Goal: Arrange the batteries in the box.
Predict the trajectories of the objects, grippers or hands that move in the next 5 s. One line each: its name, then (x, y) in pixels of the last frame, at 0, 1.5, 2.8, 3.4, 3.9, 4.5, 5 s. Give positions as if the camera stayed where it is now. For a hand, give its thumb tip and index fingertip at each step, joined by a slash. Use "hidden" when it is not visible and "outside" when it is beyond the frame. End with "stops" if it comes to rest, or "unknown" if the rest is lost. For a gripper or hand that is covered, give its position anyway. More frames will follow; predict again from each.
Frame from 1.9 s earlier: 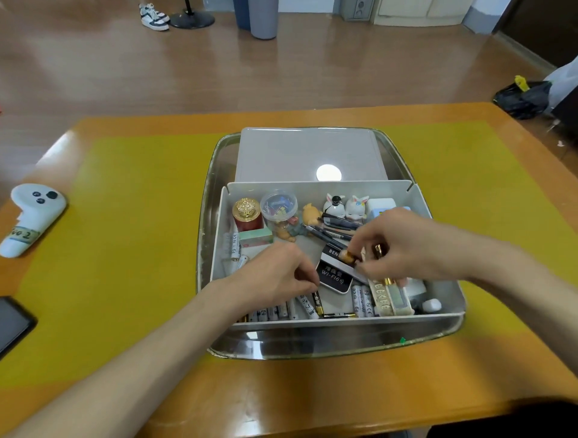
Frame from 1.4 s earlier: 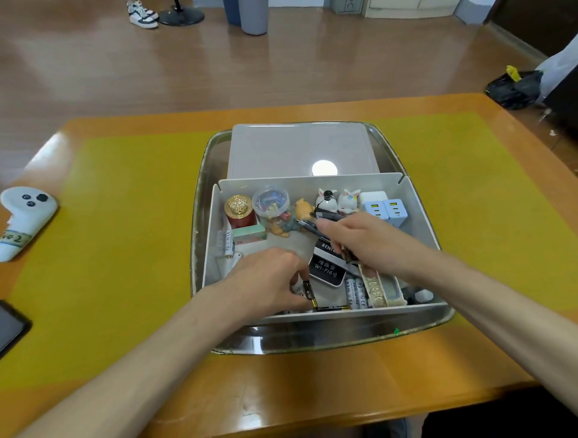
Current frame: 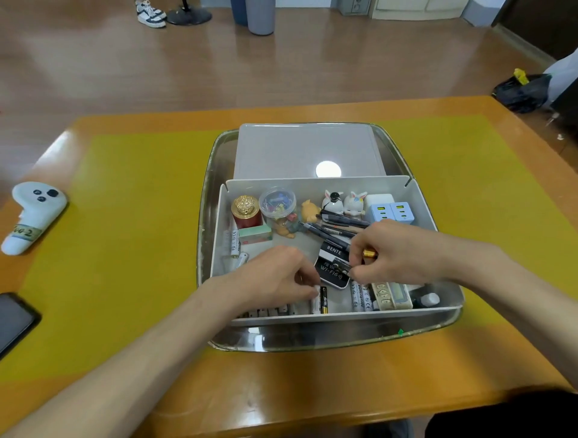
black and gold battery: (368, 254) (295, 254) (295, 252) (275, 252) (264, 250) (291, 244) (281, 270)
black and gold battery: (342, 266) (277, 261) (282, 281) (276, 272) (248, 275) (260, 265) (268, 272)
left hand: (320, 289)/(323, 283) (241, 259)/(231, 263) (251, 273)/(249, 247) (245, 259)/(237, 255) (242, 233)/(248, 239) (265, 258)/(268, 249) (264, 268)/(255, 257)
right hand: (349, 272)/(359, 274) (277, 254)/(285, 249) (276, 267)/(301, 246) (257, 259)/(279, 243) (239, 255)/(253, 260) (278, 252)/(275, 248) (268, 251)/(273, 250)

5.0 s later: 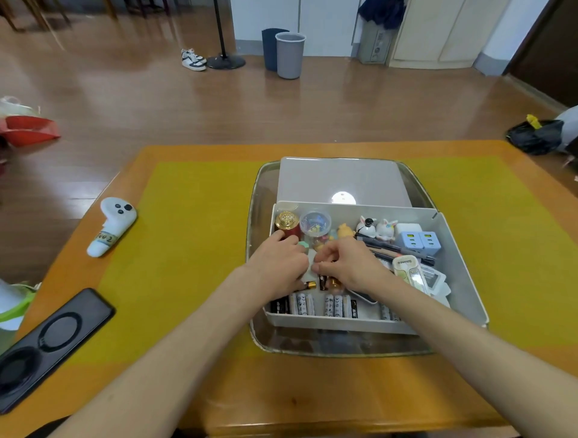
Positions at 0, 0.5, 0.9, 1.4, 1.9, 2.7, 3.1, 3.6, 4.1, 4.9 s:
black and gold battery: (322, 283) (336, 280) (331, 283) (336, 279) (303, 280) (322, 283) (316, 282) (335, 267) (331, 264) hidden
left hand: (307, 281)/(298, 270) (314, 278)/(297, 271) (303, 282)/(302, 277) (308, 275)/(303, 266) (297, 264)/(294, 262) (304, 274)/(300, 267) (308, 274)/(298, 267) (304, 268)/(301, 264) (308, 274)/(305, 265) (334, 283)/(342, 266)
right hand: (311, 265)/(316, 265) (320, 264)/(332, 260) (328, 268)/(327, 263) (325, 262)/(336, 259) (309, 274)/(313, 272) (331, 277)/(313, 273) (315, 282)/(309, 268) (336, 256)/(328, 245) (324, 267)/(325, 252) (362, 305)/(351, 294)

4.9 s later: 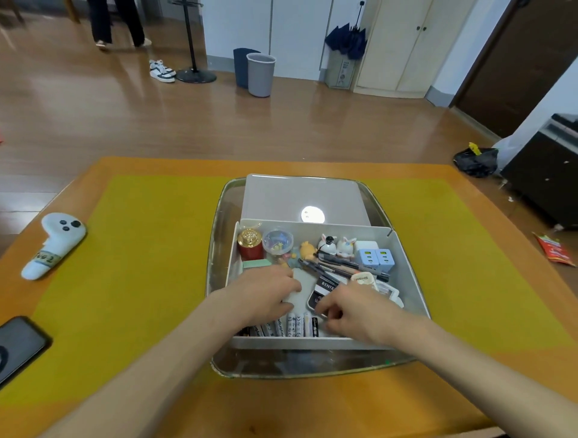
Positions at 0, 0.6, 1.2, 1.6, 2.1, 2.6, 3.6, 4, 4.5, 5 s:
beige remote control: (364, 282) (364, 282) (398, 300) (382, 303) (377, 306) (350, 282) stops
white battery: (343, 327) (343, 327) (335, 330) (329, 332) (333, 307) (293, 264) (293, 296) (293, 307) (288, 301) (288, 301)
white battery: (353, 328) (353, 328) (343, 323) (337, 319) (328, 315) (327, 320) (325, 331) (316, 330) (309, 325) (307, 326)
left hand: (296, 302)/(304, 283) (295, 303)/(301, 291) (341, 326)/(358, 327) (321, 317)/(327, 317) (329, 318)/(328, 309) (303, 271)/(307, 273) (304, 290)/(298, 286) (302, 288)/(303, 276) (289, 296)/(294, 283) (271, 297)/(278, 286)
right hand: (322, 322)/(312, 312) (352, 313)/(342, 307) (378, 300)/(367, 297) (362, 293)/(353, 296) (357, 286)/(349, 287) (299, 274)/(289, 274) (320, 313)/(321, 311) (324, 323)/(310, 316) (308, 328)/(297, 308) (310, 329)/(297, 311)

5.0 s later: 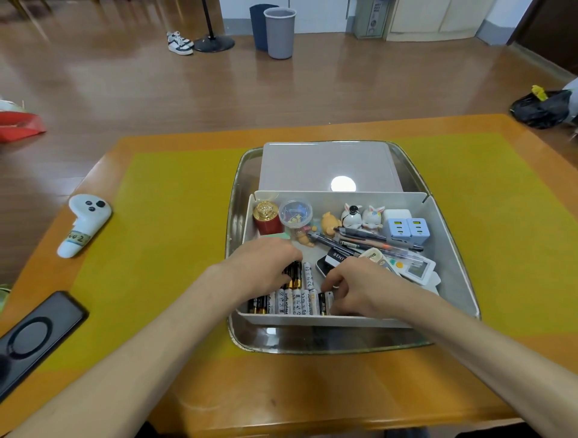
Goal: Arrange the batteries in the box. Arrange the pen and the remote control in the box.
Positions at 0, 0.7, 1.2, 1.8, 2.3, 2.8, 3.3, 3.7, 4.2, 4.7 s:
beige remote control: (377, 259) (377, 259) (377, 259) (392, 284) (381, 271) (395, 247) (340, 266) (363, 284) (372, 306) (372, 306)
grey pen: (331, 243) (331, 243) (331, 243) (331, 243) (348, 249) (325, 246) (289, 221) (304, 255) stops
black and clear pen: (367, 235) (367, 235) (367, 235) (367, 235) (367, 235) (367, 235) (367, 235) (367, 235) (366, 236) (360, 251)
left hand: (290, 273)/(298, 260) (313, 287)/(316, 259) (316, 294)/(317, 258) (330, 261)/(326, 249) (332, 249)/(347, 230) (302, 252)/(312, 241) (260, 238)/(261, 248) (276, 253)/(282, 250) (277, 247)/(281, 247) (316, 242)/(312, 246)
right hand: (332, 305)/(319, 287) (321, 311)/(321, 289) (321, 310)/(318, 289) (378, 260)/(388, 255) (380, 294)/(393, 264) (386, 250)/(392, 222) (334, 288)/(334, 249) (366, 302)/(367, 281) (364, 239)/(367, 225) (375, 247)/(375, 234)

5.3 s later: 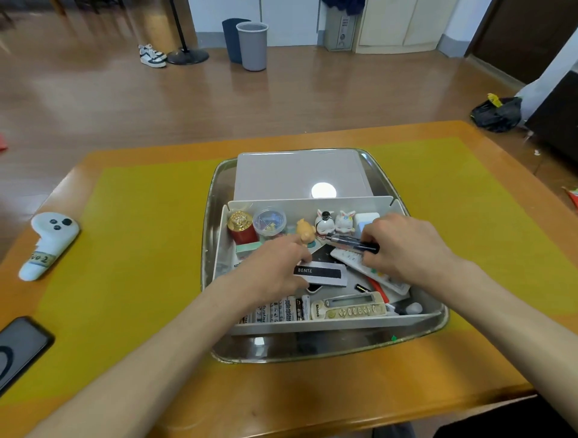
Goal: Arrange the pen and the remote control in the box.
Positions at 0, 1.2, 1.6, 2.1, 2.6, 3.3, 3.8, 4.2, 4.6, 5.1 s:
beige remote control: (350, 307) (350, 307) (350, 307) (350, 307) (350, 307) (350, 307) (350, 307) (356, 305) (324, 257) (272, 241)
white remote control: (368, 271) (368, 271) (368, 271) (368, 271) (358, 263) (366, 236) (359, 252) (351, 250) stops
black and white BENTE box: (318, 273) (263, 313) stops
flat black remote with white rim: (323, 258) (323, 258) (323, 258) (323, 258) (327, 269) (328, 272) (324, 275) (321, 277) stops
black pen: (350, 242) (260, 253) (281, 258) (248, 257) (248, 257) (248, 257) (248, 257) (248, 257) hidden hidden
pink pen: (339, 248) (339, 248) (339, 248) (339, 248) (339, 248) (343, 238) stops
black and gold battery: (362, 289) (362, 289) (362, 289) (362, 289) (362, 289) (362, 289) (362, 289) (362, 289) (362, 289) (342, 286)
left hand: (309, 284)/(311, 261) (247, 271)/(252, 263) (268, 266)/(273, 248) (258, 257)/(262, 253) (331, 283)/(321, 251) (317, 291)/(335, 240) (353, 308)/(367, 282) (353, 312)/(361, 292) (328, 266)/(328, 249) (275, 250)/(273, 238)
right hand: (368, 249)/(371, 247) (263, 257)/(263, 251) (297, 258)/(295, 253) (336, 253)/(332, 245) (354, 280)/(357, 240) (372, 245)/(374, 229) (373, 242)/(376, 228) (375, 238)/(375, 245) (363, 278)/(371, 286) (349, 284)/(362, 278)

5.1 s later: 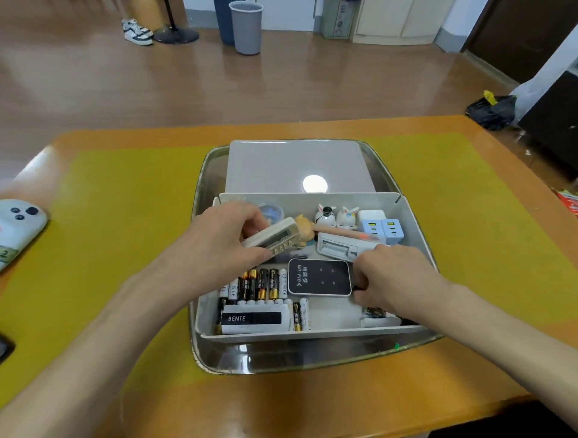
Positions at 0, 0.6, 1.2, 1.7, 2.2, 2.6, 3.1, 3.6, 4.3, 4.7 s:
beige remote control: (269, 240) (265, 238) (271, 246) (271, 246) (273, 252) (264, 264) (266, 281) stops
white remote control: (350, 248) (350, 248) (350, 248) (350, 248) (350, 248) (350, 248) (344, 251) (344, 249) (340, 272) (352, 264)
pink pen: (345, 233) (345, 233) (345, 233) (345, 233) (345, 233) (331, 233) (333, 232) (336, 246) (318, 271) (299, 210)
black and gold battery: (343, 290) (316, 286) (298, 315) (304, 315) stops
left hand: (273, 251)/(271, 238) (269, 253)/(272, 225) (277, 262)/(276, 243) (276, 261)/(275, 244) (284, 263)/(280, 246) (271, 259)/(288, 256) (271, 270)/(282, 269) (259, 295)/(276, 265) (313, 286)/(311, 268) (295, 234)/(289, 236)
right hand: (351, 288)/(366, 282) (314, 290)/(308, 284) (298, 312)/(297, 300) (313, 317)/(307, 302) (316, 301)/(314, 295) (348, 249)/(347, 245) (355, 265)/(350, 231) (352, 263)/(348, 235) (334, 275)/(337, 274) (360, 284)/(355, 269)

